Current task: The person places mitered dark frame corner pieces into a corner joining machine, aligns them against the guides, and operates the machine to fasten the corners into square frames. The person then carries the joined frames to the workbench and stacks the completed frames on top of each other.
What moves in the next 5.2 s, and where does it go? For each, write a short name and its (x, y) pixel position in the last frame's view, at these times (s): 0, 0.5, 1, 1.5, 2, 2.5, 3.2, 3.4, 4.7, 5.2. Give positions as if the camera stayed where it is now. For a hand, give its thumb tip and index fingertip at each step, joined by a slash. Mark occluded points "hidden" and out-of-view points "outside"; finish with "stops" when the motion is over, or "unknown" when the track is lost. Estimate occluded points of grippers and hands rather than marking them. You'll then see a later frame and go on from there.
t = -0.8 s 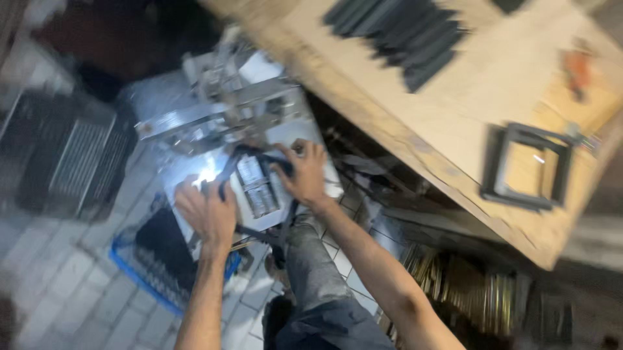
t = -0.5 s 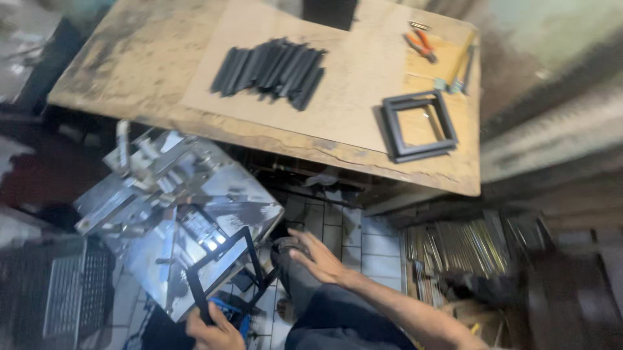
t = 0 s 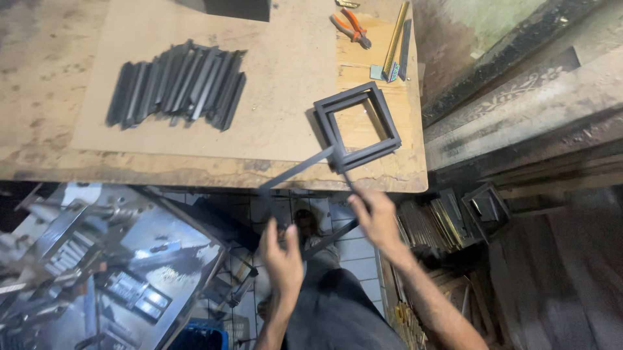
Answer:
black square frame: (310, 202) (348, 141) (342, 151) (295, 137) (285, 141) (290, 126) (297, 68) outside outside outside
small stack of black square frames: (357, 126) (357, 126) (347, 147) (296, 114) (282, 117) (287, 108) (294, 43) outside outside outside
left hand: (290, 228)/(272, 217) (328, 159)/(307, 149) (319, 159)/(307, 160) (279, 150)/(269, 154) (263, 154)/(253, 144) (259, 145)/(256, 136) (243, 82)/(222, 32) outside outside outside
right hand: (351, 199)/(355, 187) (384, 138)/(392, 126) (371, 138)/(368, 133) (332, 129)/(338, 90) (326, 139)/(310, 107) (326, 137)/(312, 103) (325, 87)/(324, 65) outside outside outside

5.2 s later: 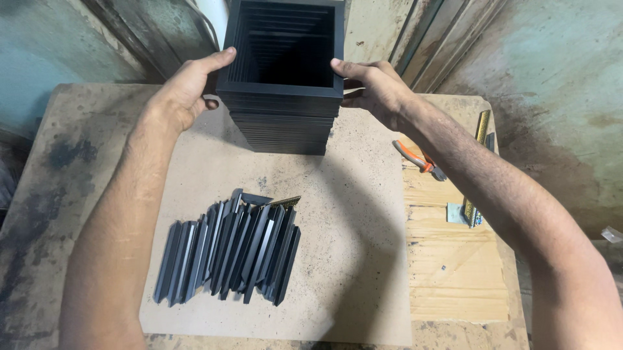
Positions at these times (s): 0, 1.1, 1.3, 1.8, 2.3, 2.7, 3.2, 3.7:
left hand: (230, 51)/(240, 69) (260, 118)/(237, 95) (261, 114)/(247, 100) (262, 109)/(247, 106) (234, 166)/(200, 146) (228, 321)/(221, 319) outside outside
right hand: (339, 63)/(335, 79) (323, 134)/(346, 100) (315, 132)/(343, 97) (304, 140)/(341, 98) (352, 185)/(377, 154) (375, 270)/(377, 250) (362, 332)/(355, 321) (331, 329)/(323, 323)

